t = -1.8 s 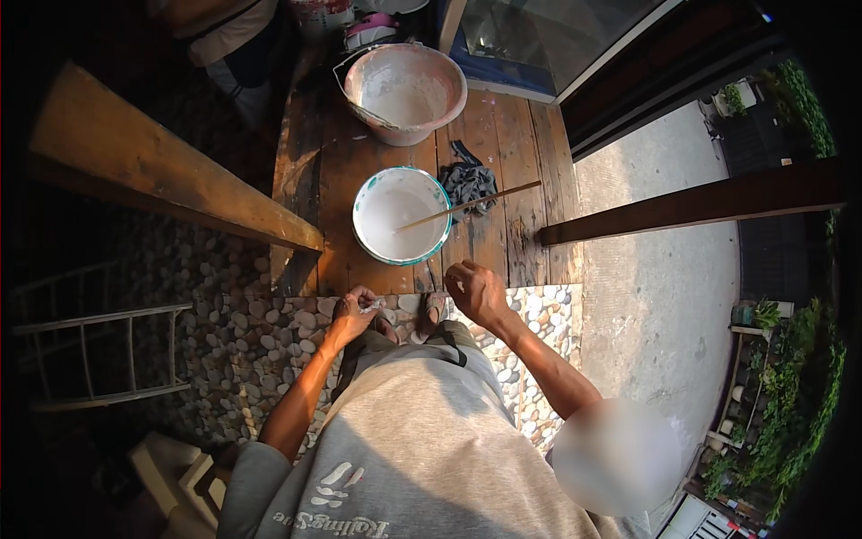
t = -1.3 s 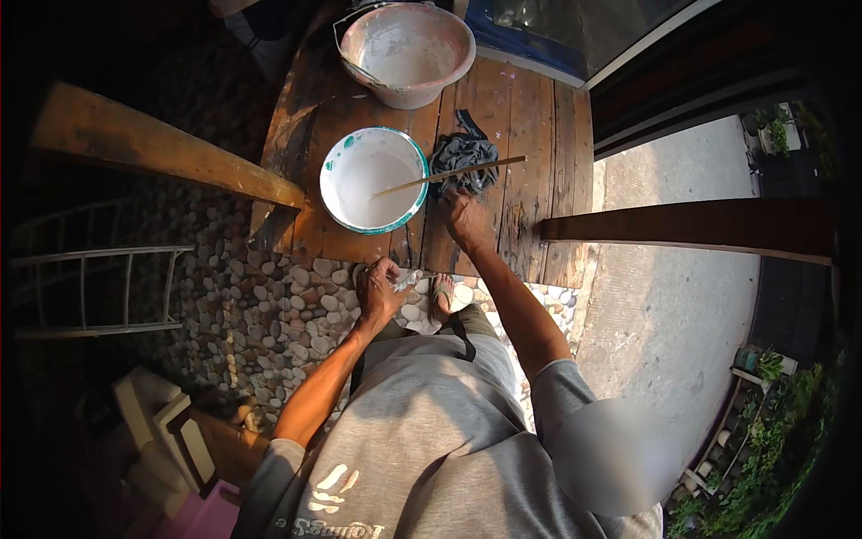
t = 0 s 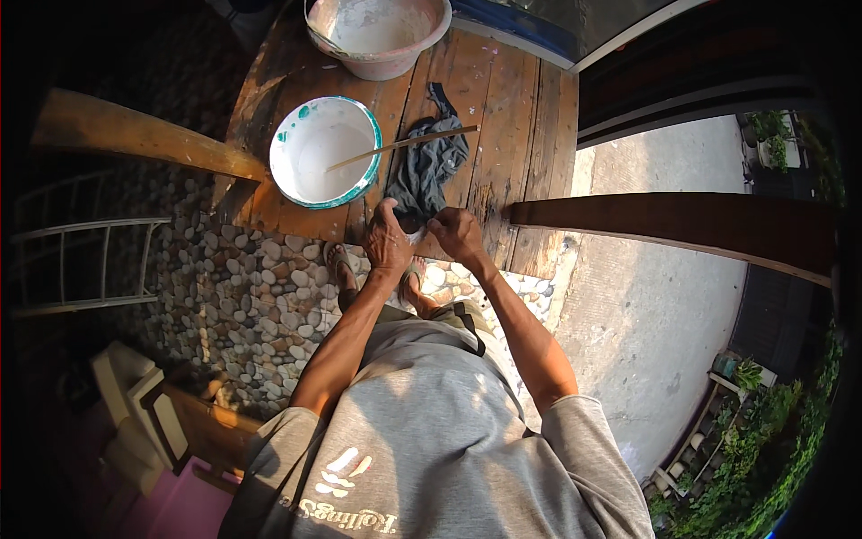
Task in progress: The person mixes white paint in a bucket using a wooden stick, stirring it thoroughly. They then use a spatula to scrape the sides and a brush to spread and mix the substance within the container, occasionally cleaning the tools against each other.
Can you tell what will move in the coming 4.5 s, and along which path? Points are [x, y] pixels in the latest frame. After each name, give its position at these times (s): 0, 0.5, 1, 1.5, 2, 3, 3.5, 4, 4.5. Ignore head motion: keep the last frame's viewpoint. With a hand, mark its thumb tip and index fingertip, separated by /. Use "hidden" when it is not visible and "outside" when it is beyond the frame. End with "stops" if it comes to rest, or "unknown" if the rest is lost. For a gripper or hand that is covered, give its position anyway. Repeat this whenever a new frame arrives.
dark grey rag: [427, 162] [425, 166] [430, 169] [435, 171] [432, 171] [433, 170] [263, 141] stops
wooden stirring stick: [403, 143] [403, 143] [403, 143] [403, 143] [403, 143] [403, 143] [403, 143] [396, 145] [361, 150]
left hand: [414, 229]/[392, 202] [421, 230]/[384, 212] [421, 228]/[388, 194] [425, 233]/[397, 198] [415, 224]/[376, 201] [433, 240]/[421, 205] [421, 281]/[409, 250] [425, 401]/[407, 374] [248, 174]/[244, 169]
right hand: [431, 222]/[435, 224] [423, 227]/[428, 229] [422, 228]/[429, 226] [446, 220]/[451, 222] [428, 227]/[433, 234] [435, 229]/[444, 227] [454, 195]/[466, 173] [389, 139]/[413, 128] [353, 151]/[360, 157]

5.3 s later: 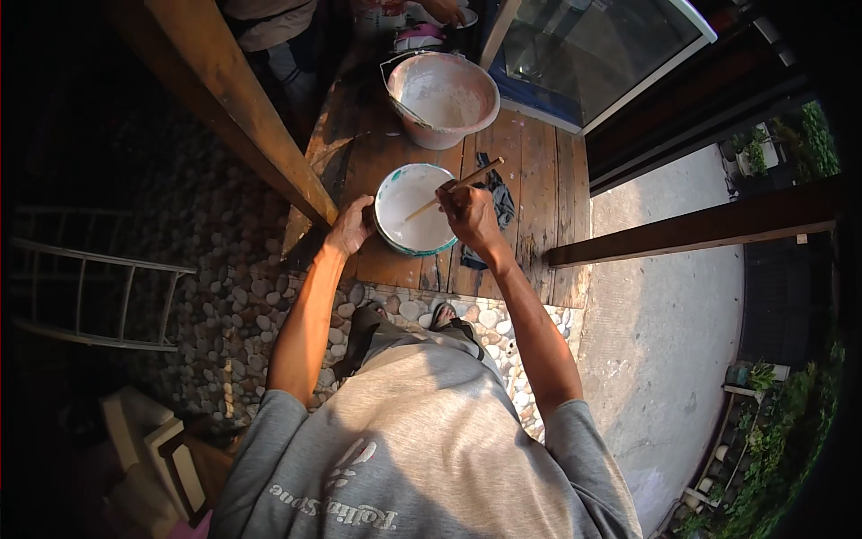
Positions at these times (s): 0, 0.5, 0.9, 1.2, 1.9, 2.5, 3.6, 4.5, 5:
white paint bucket with teal rim: [418, 209] [420, 218] [418, 220] [418, 220] [419, 219] [422, 223] [431, 235] [251, 297] [210, 191]
wooden stirring stick: [455, 189] [467, 187] [462, 185] [453, 185] [474, 191] [457, 199] [514, 249] [310, 309] [245, 239]
left hand: [369, 194]/[377, 196] [369, 206]/[382, 208] [368, 211]/[381, 213] [372, 210]/[381, 214] [374, 211]/[378, 216] [375, 211]/[379, 215] [383, 238]/[386, 252] [221, 317]/[232, 314] [195, 199]/[202, 203]
right hand: [441, 192]/[446, 200] [453, 192]/[460, 199] [449, 188]/[455, 196] [441, 191]/[445, 199] [461, 195]/[466, 200] [444, 202]/[447, 208] [521, 239]/[512, 245] [286, 315]/[287, 308] [226, 236]/[230, 232]

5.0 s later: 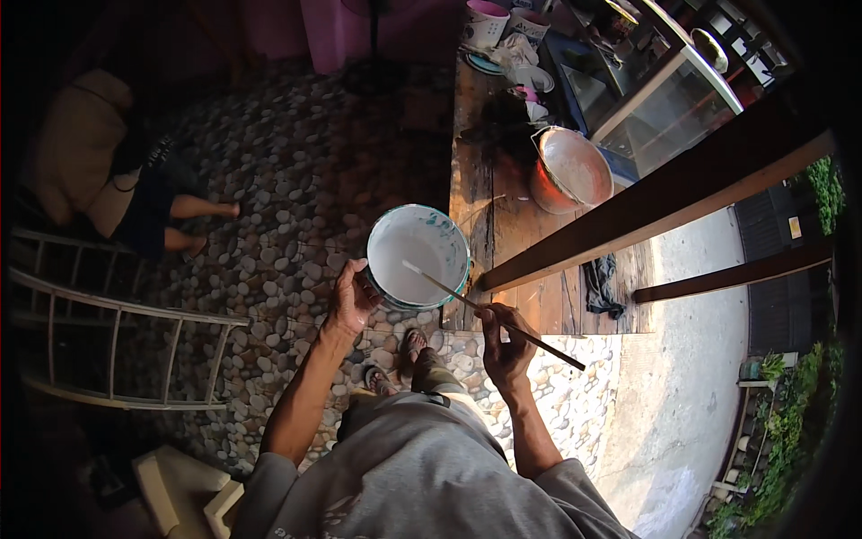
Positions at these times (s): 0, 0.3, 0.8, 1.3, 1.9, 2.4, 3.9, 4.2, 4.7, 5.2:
white paint bucket with teal rim: [418, 256] [454, 198] [498, 167] stops
wooden stirring stick: [489, 313] [491, 262] [511, 214] [487, 208] [473, 200] [467, 203] [443, 174] [495, 102] [495, 49] [494, 73]
black-handled metal spatula: hidden hidden hidden hidden [538, 80] [538, 80] hidden [555, 52] outside [466, 3]
left hand: [359, 259]/[363, 264] [402, 190]/[411, 196] [473, 148]/[472, 154] [490, 144]/[490, 153] [449, 109]/[442, 114] [453, 95]/[446, 98] [544, 103]/[552, 105] [554, 60]/[559, 55] outside [461, 11]/[465, 4]
right hand: [485, 313]/[487, 308] [485, 258]/[487, 257] [511, 212]/[512, 211] [484, 208]/[485, 208] [470, 196]/[474, 201] [464, 197]/[468, 206] [394, 152]/[402, 162] [468, 91]/[476, 95] [477, 57]/[488, 48] [472, 75]/[485, 72]

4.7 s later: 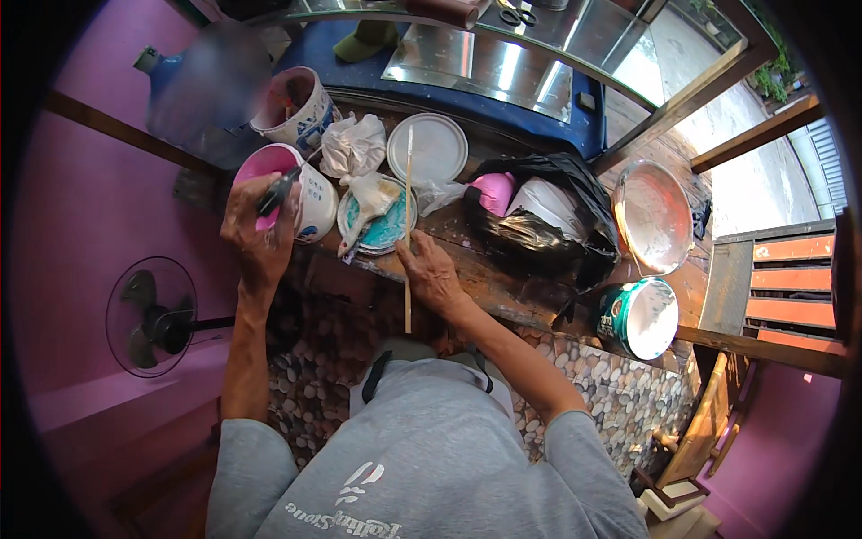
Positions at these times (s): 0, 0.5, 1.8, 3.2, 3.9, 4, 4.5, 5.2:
wooden stirring stick: [408, 229] [409, 219] [433, 236] stops
black-handled metal spatula: [284, 187] [316, 293] [667, 313] [661, 320] [656, 327] [654, 319] [654, 326] [650, 318]
left hand: [296, 191]/[281, 180] [328, 298]/[313, 291] [612, 309]/[609, 299] stops
right hand: [410, 262]/[398, 237] [403, 254]/[400, 230] [655, 308]/[659, 302] [653, 318]/[656, 312] [650, 325]/[653, 319] [646, 318]/[648, 314] [650, 323]/[654, 316] [638, 318]/[642, 313]

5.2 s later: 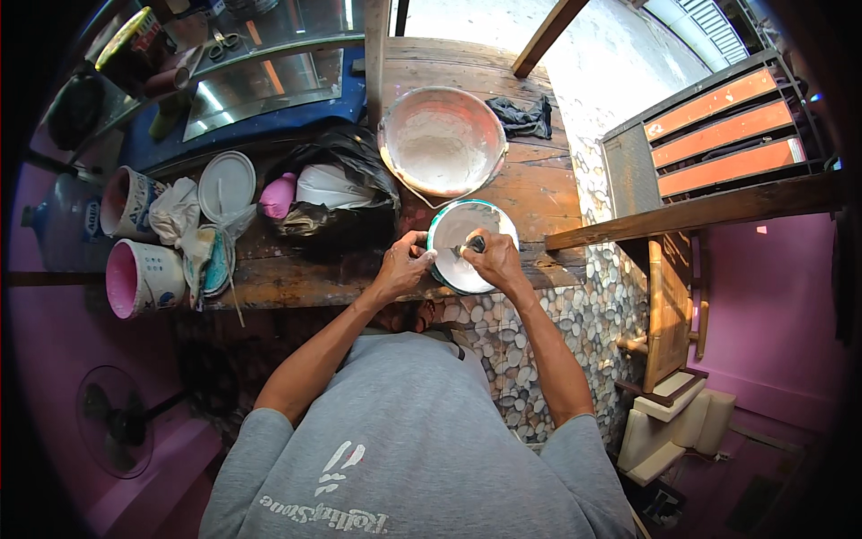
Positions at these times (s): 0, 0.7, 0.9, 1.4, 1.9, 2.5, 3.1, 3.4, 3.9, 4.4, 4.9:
black-handled metal spatula: [471, 245] [477, 226] [466, 246] [469, 241] [498, 241] [492, 238] [497, 232] [481, 250] [492, 249] [496, 239] [493, 232]
right hand: [467, 250]/[474, 242] [470, 227]/[478, 218] [459, 252]/[465, 241] [461, 251]/[466, 237] [495, 242]/[501, 227] [490, 241]/[498, 229] [489, 234]/[496, 224] [475, 254]/[481, 245] [490, 249]/[497, 237] [491, 242]/[498, 232] [487, 240]/[494, 225]

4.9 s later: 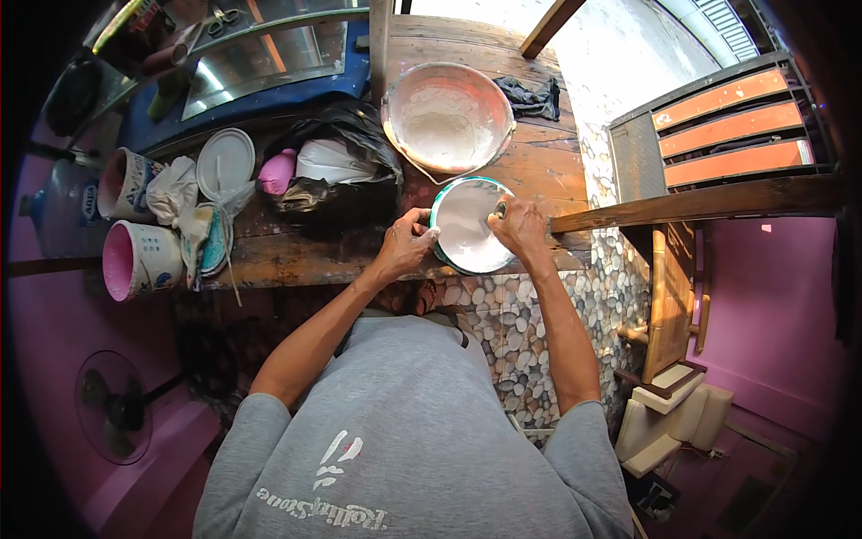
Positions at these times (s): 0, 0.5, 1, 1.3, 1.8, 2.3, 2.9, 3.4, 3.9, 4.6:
black-handled metal spatula: [498, 212] [503, 213] [507, 212] [511, 216] [510, 216] [515, 224] [489, 219] [524, 236] [534, 200] [510, 212]
right hand: [492, 219]/[500, 204] [501, 218]/[513, 204] [500, 223]/[512, 211] [503, 224]/[515, 212] [506, 227]/[518, 215] [516, 233]/[528, 230] [493, 227]/[498, 216] [531, 247]/[541, 244] [544, 200]/[555, 200] [507, 219]/[514, 207]

